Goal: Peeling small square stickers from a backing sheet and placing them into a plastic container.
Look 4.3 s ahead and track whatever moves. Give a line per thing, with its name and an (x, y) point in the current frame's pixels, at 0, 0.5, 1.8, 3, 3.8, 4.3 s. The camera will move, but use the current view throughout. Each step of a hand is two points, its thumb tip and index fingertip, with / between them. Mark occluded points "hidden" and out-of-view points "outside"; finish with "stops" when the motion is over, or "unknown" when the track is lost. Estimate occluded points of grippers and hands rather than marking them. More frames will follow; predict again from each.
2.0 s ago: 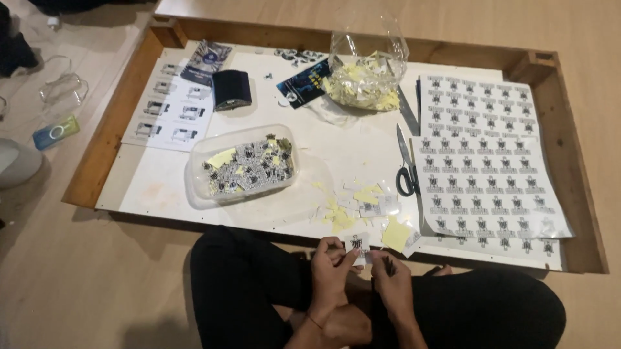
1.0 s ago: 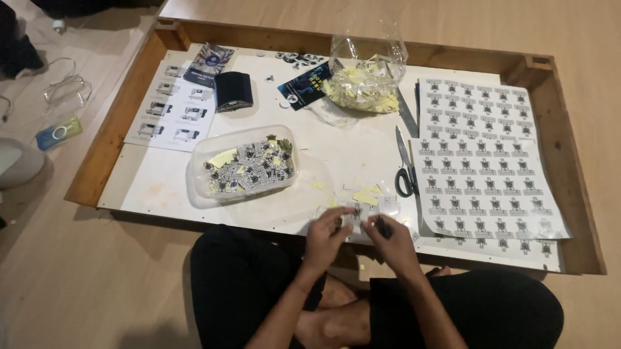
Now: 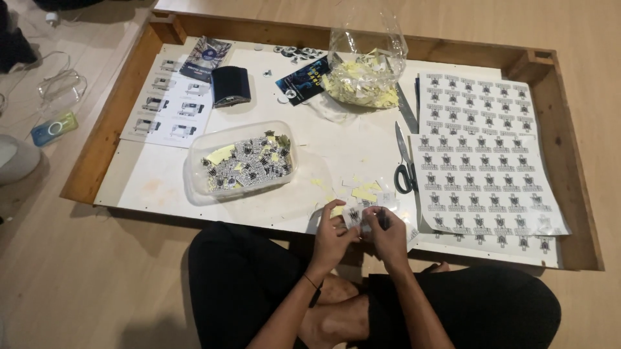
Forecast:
small white sticker with black logo: (353, 215) (343, 226) (331, 209) stops
small black thread snips: (382, 219) (370, 224) (351, 227) stops
left hand: (358, 228)/(344, 205) (352, 233)/(353, 215) (346, 207)/(333, 227) (343, 211)/(340, 214) (344, 215)/(341, 216) (342, 208)/(339, 196)
right hand: (364, 215)/(364, 214) (351, 224)/(351, 221) (358, 228)/(350, 218) stops

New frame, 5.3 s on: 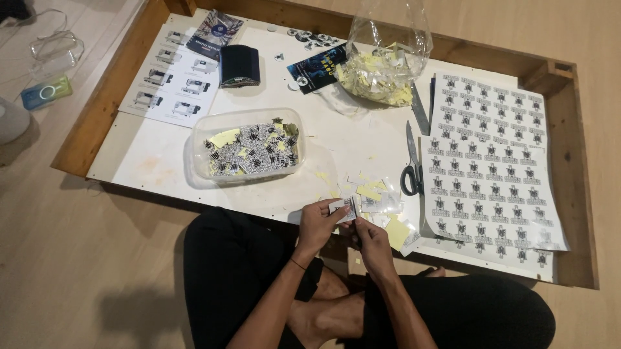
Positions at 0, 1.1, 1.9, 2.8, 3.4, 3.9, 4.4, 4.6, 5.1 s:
small white sticker with black logo: (343, 208) (344, 209) (358, 205) (349, 198) stops
small black thread snips: (354, 214) (379, 216) (374, 218) (350, 221) (350, 221) (350, 216) (348, 218) stops
left hand: (348, 208)/(345, 202) (346, 208)/(343, 202) (353, 212)/(351, 206) (341, 204)/(337, 198) (339, 202)/(334, 197) (338, 203)/(333, 197) (340, 204)/(334, 199) (335, 201)/(333, 197) (336, 203)/(337, 200)
right hand: (358, 220)/(345, 225) (362, 216)/(358, 218) (360, 216)/(356, 225) (354, 221)/(343, 227) (353, 218)/(346, 237) stops

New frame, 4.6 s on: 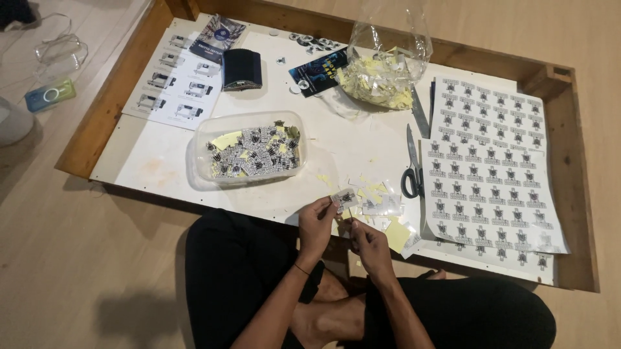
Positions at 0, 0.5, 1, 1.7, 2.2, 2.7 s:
left hand: (335, 202)/(333, 198) (337, 204)/(338, 201) (338, 205)/(338, 201) (338, 205)/(337, 197) (343, 209)/(339, 199) (349, 212)/(344, 204)
right hand: (355, 220)/(347, 237) (355, 220)/(348, 237) (355, 219)/(349, 241) (360, 222)/(347, 230) (358, 222)/(346, 225) (359, 224)/(348, 223)

